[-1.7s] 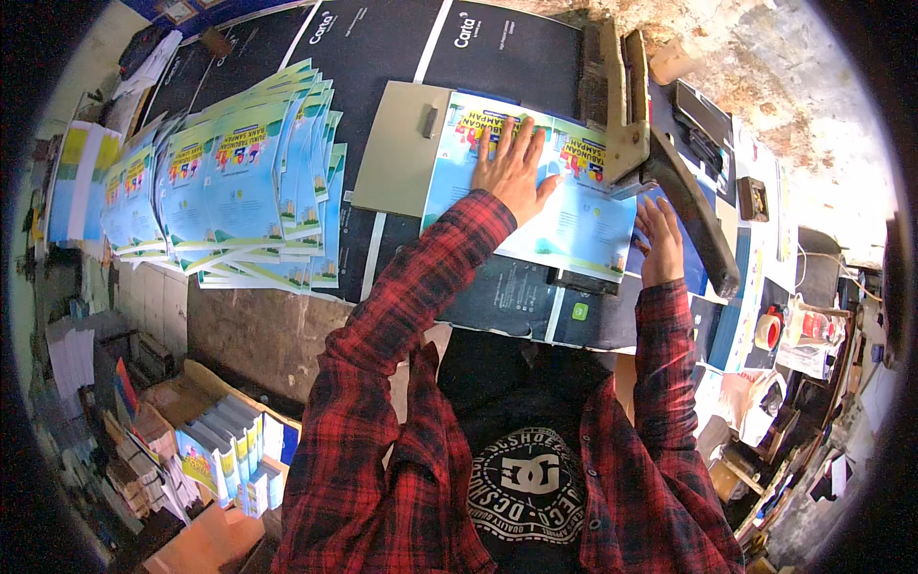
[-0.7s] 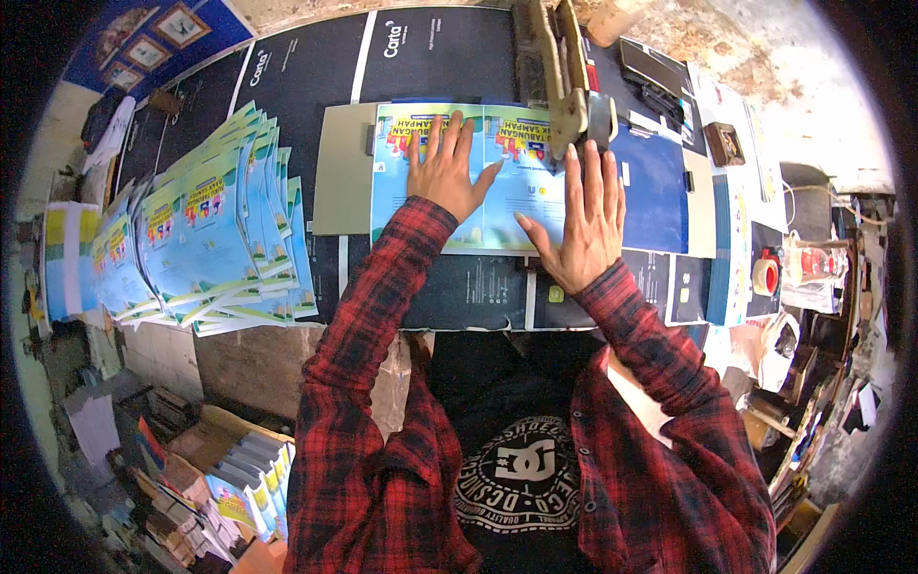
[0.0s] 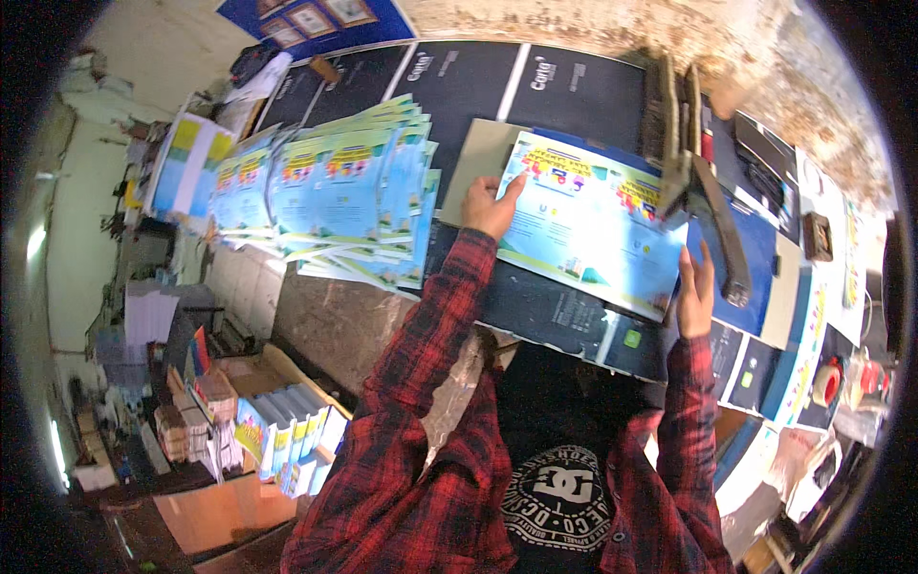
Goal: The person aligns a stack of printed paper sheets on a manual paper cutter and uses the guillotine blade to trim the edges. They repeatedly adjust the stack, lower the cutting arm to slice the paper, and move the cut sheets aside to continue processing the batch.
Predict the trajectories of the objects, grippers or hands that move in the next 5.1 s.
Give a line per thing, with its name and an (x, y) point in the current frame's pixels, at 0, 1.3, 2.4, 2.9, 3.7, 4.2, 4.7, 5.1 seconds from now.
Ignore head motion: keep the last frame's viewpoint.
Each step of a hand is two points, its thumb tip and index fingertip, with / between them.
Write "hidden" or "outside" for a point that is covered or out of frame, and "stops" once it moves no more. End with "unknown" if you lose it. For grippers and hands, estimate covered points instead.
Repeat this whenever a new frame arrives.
blue printed booklet sheets: (591, 227) (314, 171) (329, 181) stops
blue printed booklet sheets: hidden (803, 332) (800, 343) (699, 385) (673, 255) (688, 253) (685, 253) (697, 258)
left hand: (525, 181)/(505, 186) (338, 149)/(323, 142) (708, 385)/(723, 349) (638, 373)/(639, 351) (575, 198)/(575, 204) (605, 200)/(602, 209) (598, 199)/(595, 208) (612, 207)/(608, 213)
right hand: (684, 257)/(687, 247) (796, 355)/(812, 366) (816, 351)/(809, 360) (727, 362)/(725, 360) (683, 245)/(706, 228) (690, 237)/(725, 226) (692, 236)/(735, 230) (709, 245)/(750, 240)

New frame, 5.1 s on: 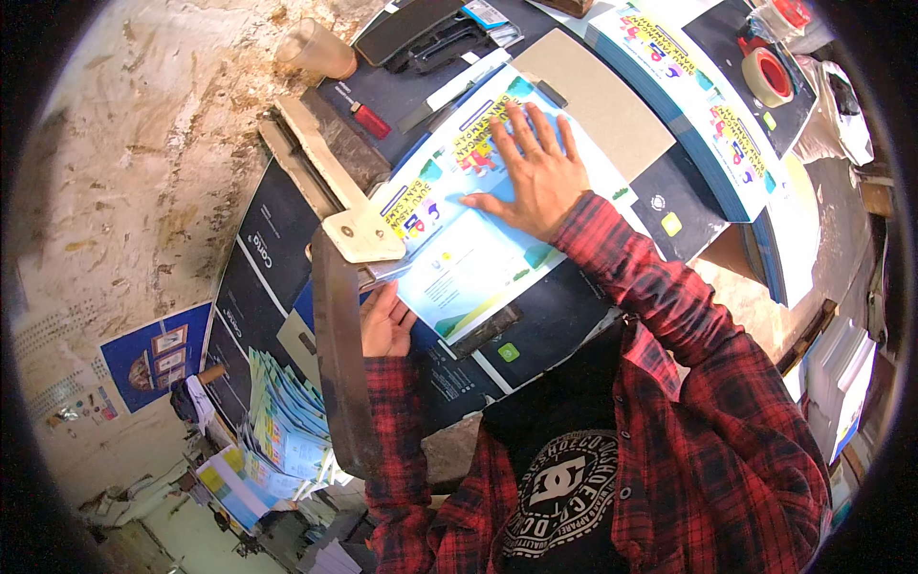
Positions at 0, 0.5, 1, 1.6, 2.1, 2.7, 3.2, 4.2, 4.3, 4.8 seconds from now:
blue printed booklet sheets: (485, 208) (488, 205) (486, 209) (484, 214) (462, 228) (464, 227) (477, 200) (433, 253) (437, 251) (451, 235)
long dark metal lever arm: (339, 352) (339, 352) (339, 352) (339, 352) (338, 321) (424, 237) (424, 237) (341, 300) (366, 343) (344, 359)
left hand: (383, 283)/(395, 275) (387, 282)/(397, 274) (391, 287)/(375, 279) (458, 288)/(411, 265) (458, 288)/(411, 265) (454, 285)/(416, 259) (437, 295)/(406, 269) (421, 307)/(390, 287) (420, 305)/(389, 286) (373, 293)/(384, 285)
right hand: (467, 200)/(499, 120) (469, 197)/(503, 116) (432, 236)/(433, 172) (529, 153)/(521, 98) (355, 381)/(305, 301) (455, 162)/(464, 78) (540, 140)/(537, 68) (394, 360)/(339, 296) (322, 330)/(313, 262) (540, 212)/(510, 155)

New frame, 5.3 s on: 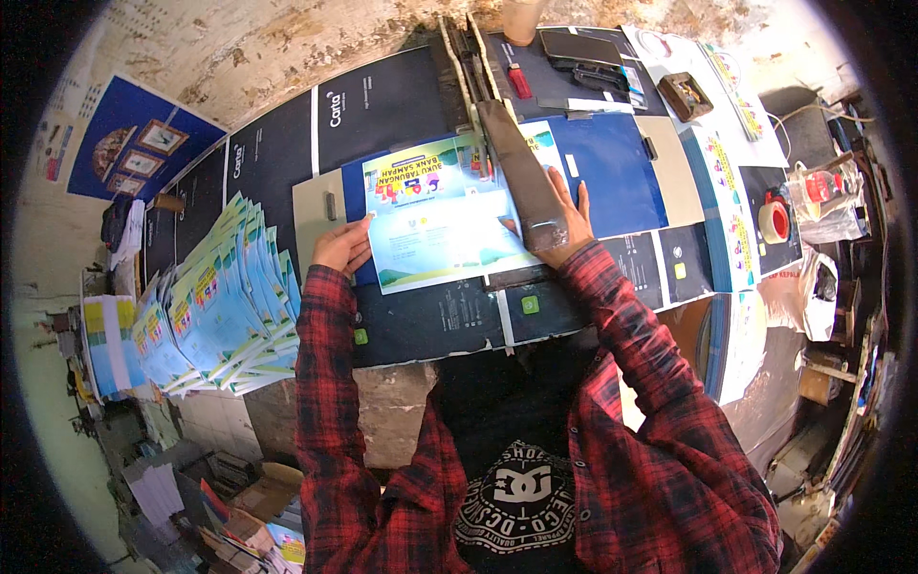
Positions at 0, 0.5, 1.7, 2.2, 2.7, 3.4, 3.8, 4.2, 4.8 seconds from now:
blue printed booklet sheets: (470, 205) (482, 203) (476, 204) (471, 201) (447, 210) (442, 215) (441, 210) (391, 227) (223, 308)
long dark metal lever arm: (521, 175) (521, 175) (521, 175) (521, 175) (521, 175) (499, 167) (524, 175) stops
left hand: (367, 216)/(370, 223) (483, 237)/(449, 196) (496, 238)/(454, 198) (482, 243)/(442, 203) (454, 246)/(417, 208) (451, 250)/(412, 211) (363, 235)/(337, 230) (287, 237)/(287, 243) (278, 242)/(247, 220)
right hand: (516, 224)/(525, 173) (542, 223)/(542, 172) (570, 111)/(554, 99) (572, 168)/(573, 162) (564, 156)/(564, 155) (468, 249)/(481, 175) (566, 96)/(558, 77) (581, 203)/(580, 180) (624, 301)/(639, 265)

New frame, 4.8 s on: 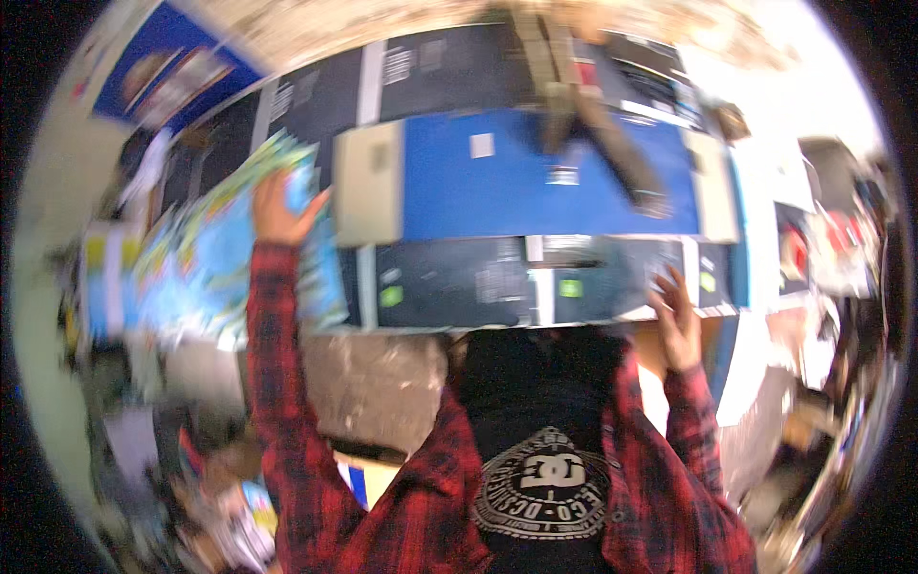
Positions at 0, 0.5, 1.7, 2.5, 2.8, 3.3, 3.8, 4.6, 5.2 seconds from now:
blue printed booklet sheets: hidden (741, 216) (634, 279) (571, 186) (604, 186) (601, 186) (608, 187) (612, 184) (604, 177)
left hand: (308, 196)/(278, 169) (237, 242)/(222, 224) (580, 282)/(573, 272) (457, 180)/(458, 171) (503, 156)/(504, 160) (495, 159)/(495, 165) (517, 161)/(514, 165) (541, 222)/(525, 178) (556, 212)/(535, 174)
right hand: (654, 298)/(669, 267) (749, 232)/(772, 234) (650, 219)/(663, 223) (569, 164)/(589, 139) (606, 162)/(626, 145) (609, 165)/(632, 142) (608, 170)/(637, 140) (580, 169)/(614, 134) (560, 74)/(545, 22)

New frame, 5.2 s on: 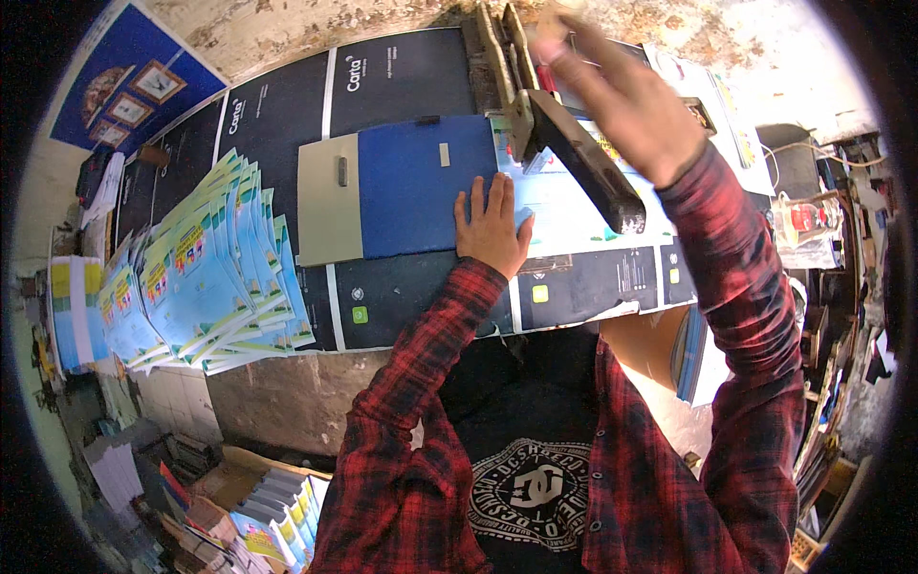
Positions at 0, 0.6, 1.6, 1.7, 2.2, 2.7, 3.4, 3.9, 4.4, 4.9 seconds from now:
blue printed booklet sheets: (577, 182) (592, 187) stops
long dark metal lever arm: (588, 161) (560, 146) (580, 158) stops
small strip of staples: hidden hidden hidden (652, 122) (674, 102) (529, 22) hidden hidden hidden hidden
left hand: (530, 218)/(508, 180) (531, 220)/(510, 180) (509, 243)/(496, 202) (509, 242)/(495, 206) (501, 256)/(493, 209) (526, 236)/(507, 192) (519, 244)/(509, 190) (519, 243)/(507, 189) (529, 240)/(509, 192) (531, 233)/(511, 192)
right hand: (550, 86)/(537, 32) (529, 187)/(547, 121) (665, 108)/(661, 103) (661, 122)/(657, 115) (672, 105)/(670, 96) (536, 26)/(532, 14) (512, 45)/(529, 33) (507, 30)/(529, 24) (505, 38)/(499, 31) (511, 31)/(514, 30)

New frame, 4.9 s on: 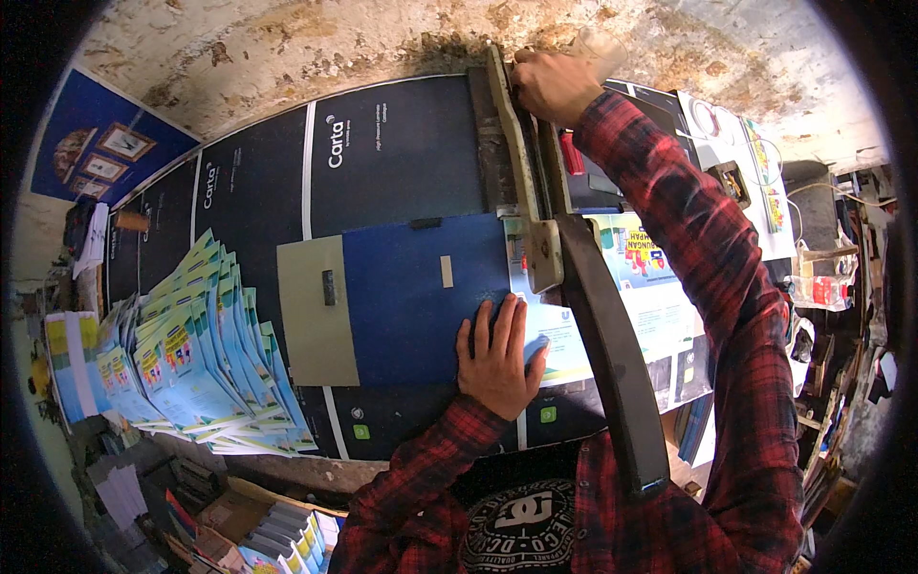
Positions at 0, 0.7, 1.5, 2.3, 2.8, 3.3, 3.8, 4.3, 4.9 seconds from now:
small strip of staples: hidden hidden (542, 98) (538, 163) (536, 163) hidden hidden hidden hidden
right hand: (526, 84)/(530, 81) (514, 43)/(510, 41) (544, 105)/(536, 97) (546, 162)/(548, 152) (545, 172)/(546, 159) (541, 183)/(541, 164) (552, 183)/(539, 152) (550, 190)/(539, 159) (505, 37)/(513, 27)

